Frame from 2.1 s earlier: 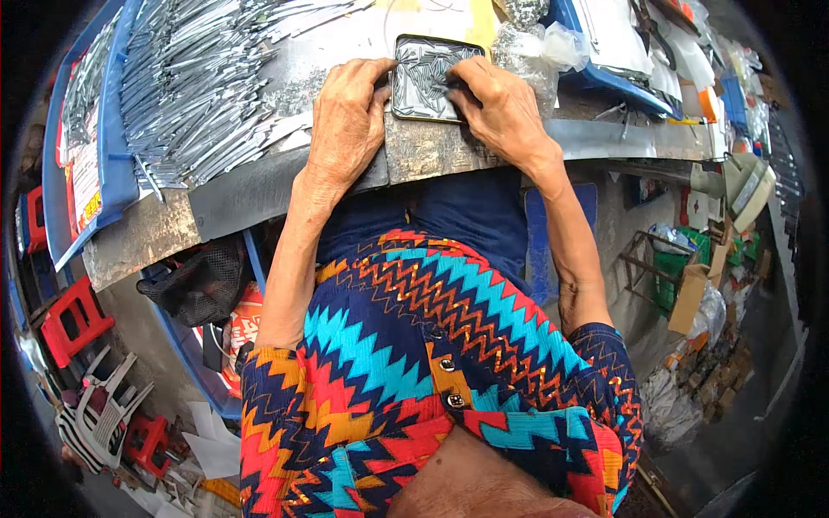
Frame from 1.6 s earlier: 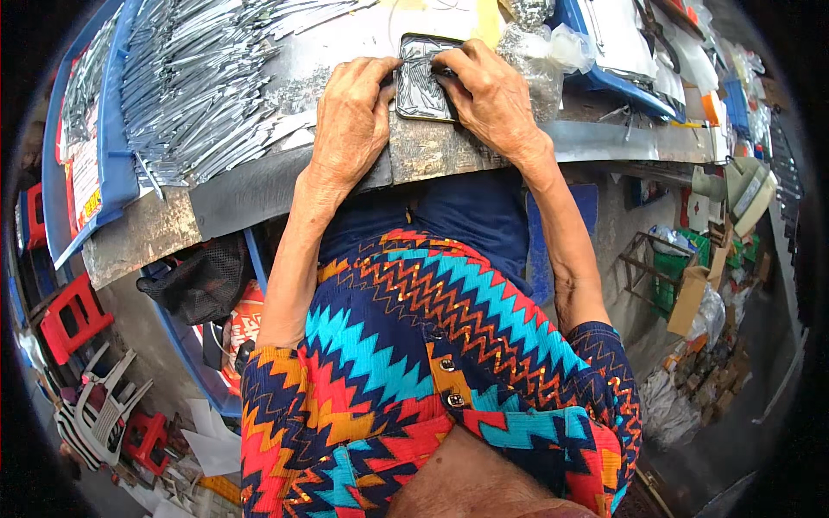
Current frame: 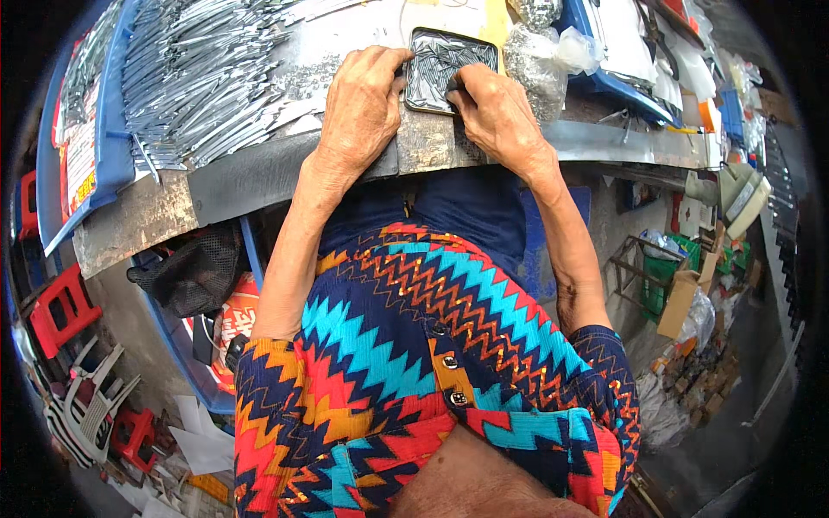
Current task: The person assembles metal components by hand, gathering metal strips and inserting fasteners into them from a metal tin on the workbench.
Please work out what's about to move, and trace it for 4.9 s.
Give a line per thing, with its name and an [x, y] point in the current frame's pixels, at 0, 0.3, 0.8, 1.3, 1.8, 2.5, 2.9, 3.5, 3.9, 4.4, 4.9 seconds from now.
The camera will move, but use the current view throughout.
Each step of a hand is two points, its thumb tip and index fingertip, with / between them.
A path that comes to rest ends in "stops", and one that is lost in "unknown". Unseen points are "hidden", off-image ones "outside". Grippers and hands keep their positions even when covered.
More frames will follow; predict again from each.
right hand: [454, 93]/[462, 84] [453, 93]/[460, 84] [460, 94]/[467, 85] [576, 180]/[572, 168] [497, 94]/[498, 80] [470, 84]/[465, 64] [458, 77]/[444, 59] [467, 79]/[457, 62] [474, 84]/[462, 68] [475, 78]/[473, 64] [466, 66]/[469, 54]

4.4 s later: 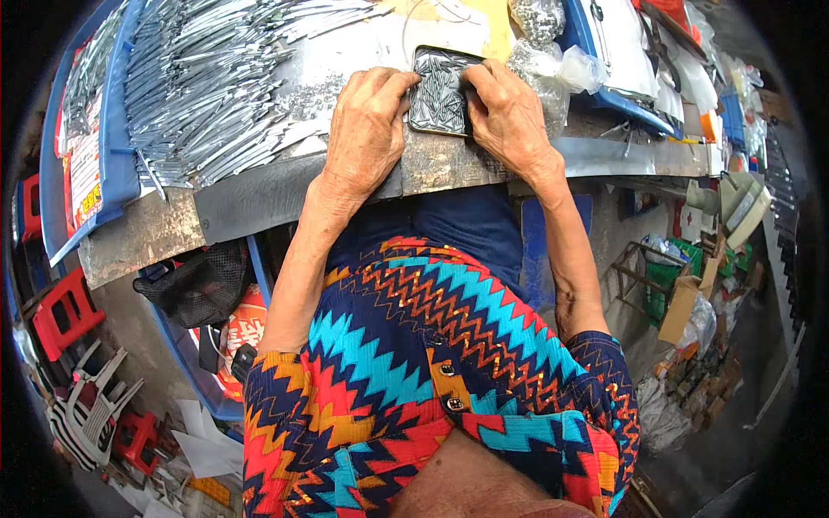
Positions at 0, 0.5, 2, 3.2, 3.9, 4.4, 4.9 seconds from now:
right hand: [474, 95]/[472, 80] [465, 83]/[467, 70] [538, 152]/[541, 149] [471, 86]/[474, 77] [473, 93]/[481, 86] [475, 97]/[480, 86] [465, 100]/[469, 90]

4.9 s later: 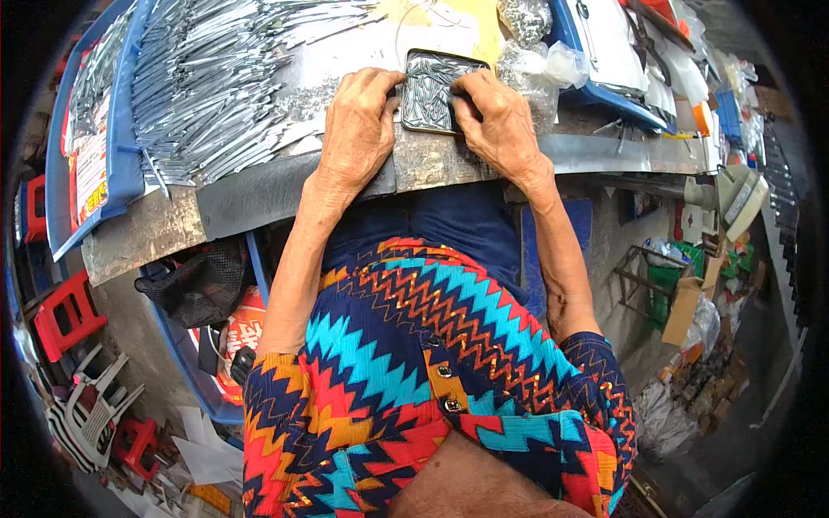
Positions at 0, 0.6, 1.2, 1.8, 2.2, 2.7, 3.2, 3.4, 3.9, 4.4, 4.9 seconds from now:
square metal tin of fasteners: [444, 92] [444, 92] [444, 93] [446, 96] [445, 92] [447, 95] [449, 96] [453, 94] [470, 102] [482, 108] [478, 112]
left hand: [390, 100]/[400, 78] [391, 100]/[402, 79] [389, 100]/[399, 78] [389, 102]/[399, 80] [388, 100]/[398, 78] [403, 110]/[411, 88] [292, 85]/[299, 62] [139, 102]/[144, 80] [87, 136]/[88, 133] [102, 100]/[101, 103] [103, 86]/[82, 120]
right hand: [459, 101]/[462, 91] [463, 96]/[472, 90] [474, 94]/[470, 79] [486, 98]/[487, 84] [485, 97]/[490, 86] [491, 99]/[496, 88] [499, 96]/[501, 88] [501, 96]/[504, 90] [517, 107]/[521, 100] [519, 114]/[524, 106] [515, 116]/[519, 111]

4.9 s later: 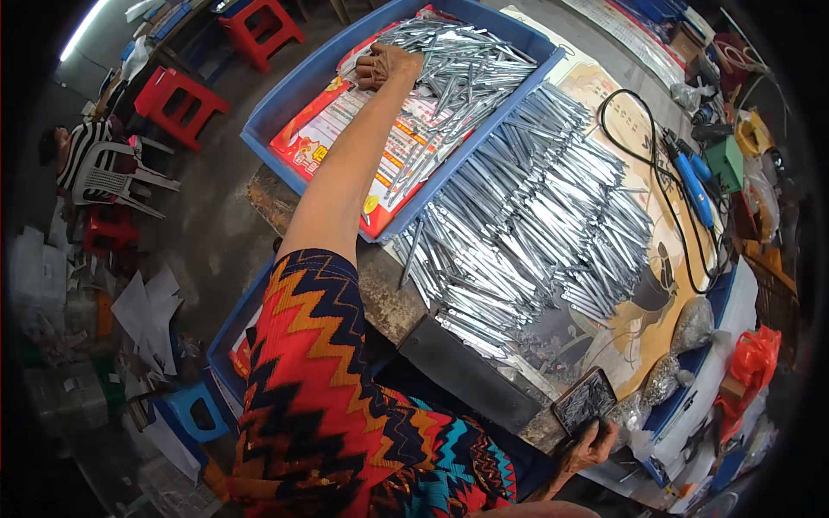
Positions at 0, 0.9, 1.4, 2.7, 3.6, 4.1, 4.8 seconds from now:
bundle of metal strips: hidden hidden hidden hidden [396, 102] [565, 233] [570, 371]
left hand: [416, 61]/[374, 55] [405, 68]/[376, 55] [416, 93]/[409, 69] [440, 107]/[425, 88] [395, 76]/[391, 75] [593, 210]/[592, 215] [573, 393]/[585, 365]

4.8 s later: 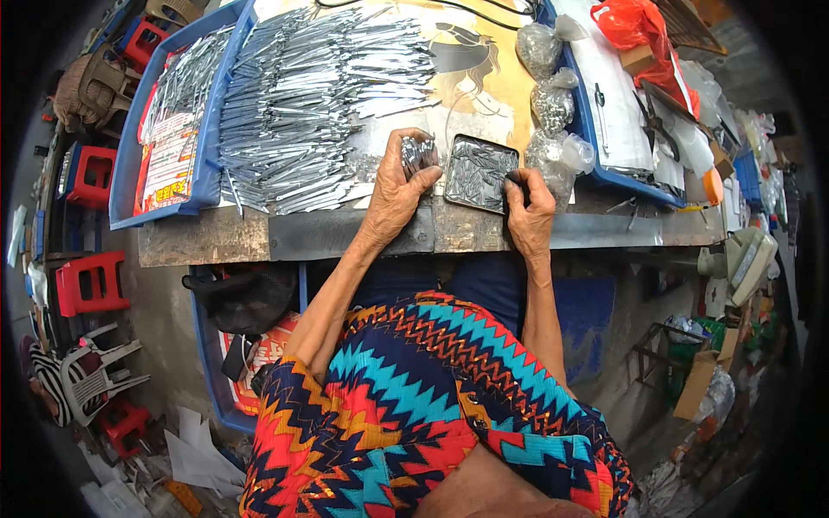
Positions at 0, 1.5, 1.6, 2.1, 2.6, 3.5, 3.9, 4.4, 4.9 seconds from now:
left hand: [442, 170]/[427, 140] [443, 171]/[441, 153] [443, 168]/[443, 152] [442, 163]/[443, 161] [443, 163]/[444, 161] [441, 160]/[446, 157] [442, 163]/[444, 162] [446, 162]/[448, 161] [447, 163]/[449, 151]
right hand: [511, 184]/[513, 178] [462, 152]/[461, 144] [463, 151]/[462, 145] [463, 133]/[460, 132] [462, 136]/[459, 136] [500, 157]/[499, 152] [490, 167]/[496, 158] [486, 171]/[490, 164] [496, 178]/[498, 171]

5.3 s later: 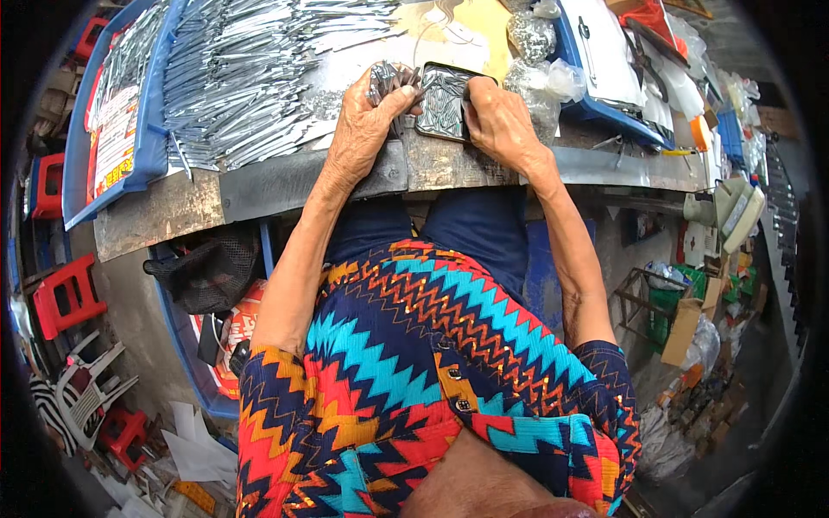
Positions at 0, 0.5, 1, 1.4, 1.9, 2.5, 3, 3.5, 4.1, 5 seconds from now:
right hand: [467, 102]/[477, 96] [470, 97]/[472, 88] [480, 100]/[479, 89] [480, 102]/[470, 88] [476, 106]/[462, 95] [471, 110]/[468, 101] [472, 106]/[475, 96] [457, 78]/[443, 70] [431, 55]/[420, 58] [423, 67]/[425, 61]

